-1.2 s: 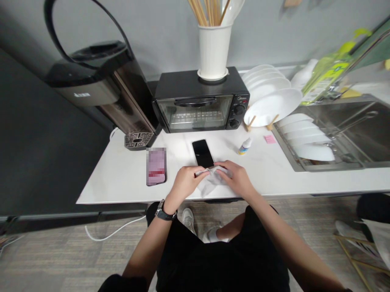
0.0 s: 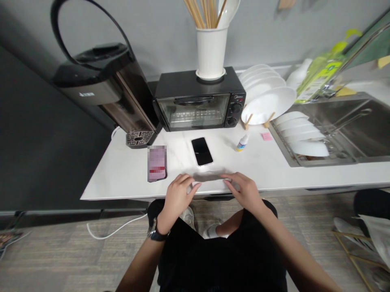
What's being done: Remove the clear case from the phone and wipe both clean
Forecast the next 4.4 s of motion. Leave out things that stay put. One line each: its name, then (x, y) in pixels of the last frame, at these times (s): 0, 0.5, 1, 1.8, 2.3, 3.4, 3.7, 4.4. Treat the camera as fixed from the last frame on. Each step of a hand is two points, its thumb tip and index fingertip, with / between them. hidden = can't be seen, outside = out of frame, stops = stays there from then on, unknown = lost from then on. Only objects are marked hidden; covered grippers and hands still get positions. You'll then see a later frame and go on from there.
small white bottle with blue label: (242, 144) (242, 144) (244, 142) (213, 143) (217, 144) (218, 144) (220, 144) (226, 143)
left hand: (200, 185)/(196, 187) (204, 202)/(208, 183) (206, 159)/(209, 149) (220, 150)/(220, 143) (224, 150)/(223, 148) (222, 149)/(222, 147) unknown
right hand: (225, 182)/(220, 176) (220, 196)/(214, 179) (237, 148)/(244, 139) (226, 147)/(226, 145) (220, 135)/(215, 133) (213, 123)/(209, 111) (200, 132)/(200, 124) (216, 147)/(217, 144)

